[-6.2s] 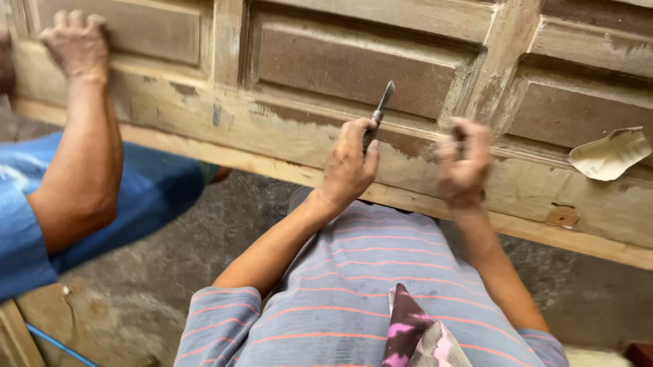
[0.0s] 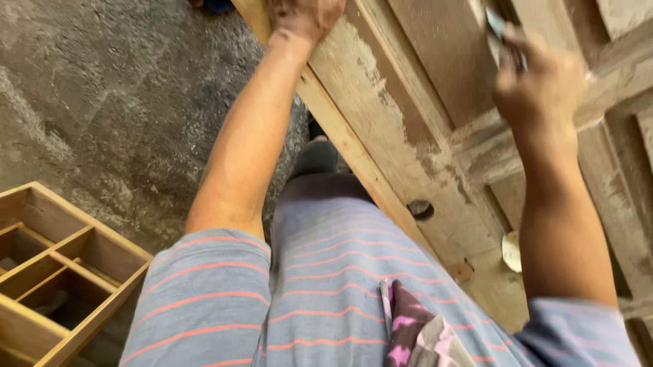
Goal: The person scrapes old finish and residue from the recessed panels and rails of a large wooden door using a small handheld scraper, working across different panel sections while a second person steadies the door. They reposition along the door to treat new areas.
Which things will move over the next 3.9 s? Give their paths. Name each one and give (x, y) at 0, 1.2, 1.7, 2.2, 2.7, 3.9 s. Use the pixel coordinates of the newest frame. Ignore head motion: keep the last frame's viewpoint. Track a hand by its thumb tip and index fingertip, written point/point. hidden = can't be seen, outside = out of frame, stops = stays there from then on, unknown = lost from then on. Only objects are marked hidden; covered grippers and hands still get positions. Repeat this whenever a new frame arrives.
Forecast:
small metal hand scraper: (512, 49) hidden outside (507, 80) (451, 188) outside

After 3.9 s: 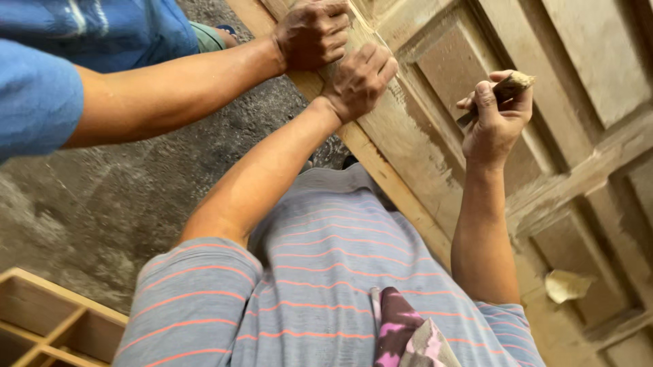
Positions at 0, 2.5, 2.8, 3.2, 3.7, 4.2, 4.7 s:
small metal hand scraper: (495, 98) (401, 32) (400, 34) (401, 43) (494, 31) (449, 112) (392, 91)
left hand: (382, 71)/(387, 66) (371, 59)/(362, 51) (368, 58)/(358, 49) (366, 52)/(358, 49) (371, 51)/(364, 50) (354, 104)/(347, 99) (373, 55)/(382, 32)
right hand: (485, 83)/(497, 82) (406, 13)/(411, 17) (420, 1)/(423, 5) (407, 14)/(410, 17) (471, 11)/(475, 19) (441, 123)/(455, 107) (386, 94)/(399, 83)

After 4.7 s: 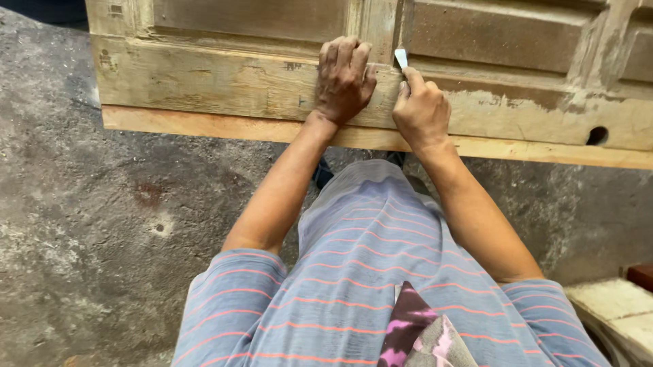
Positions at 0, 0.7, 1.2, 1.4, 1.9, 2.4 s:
small metal hand scraper: (406, 73) (406, 61) (406, 37) (405, 62) (404, 32) (420, 56)
left hand: (372, 65)/(367, 45) (373, 74)/(369, 56) (377, 73)/(371, 56) (379, 75)/(371, 54) (375, 74)/(366, 58) (372, 68)/(364, 51)
right hand: (404, 80)/(405, 64) (405, 67)/(407, 44) (408, 53)/(413, 39) (404, 59)/(410, 40) (408, 46)/(408, 41) (419, 67)/(421, 50)

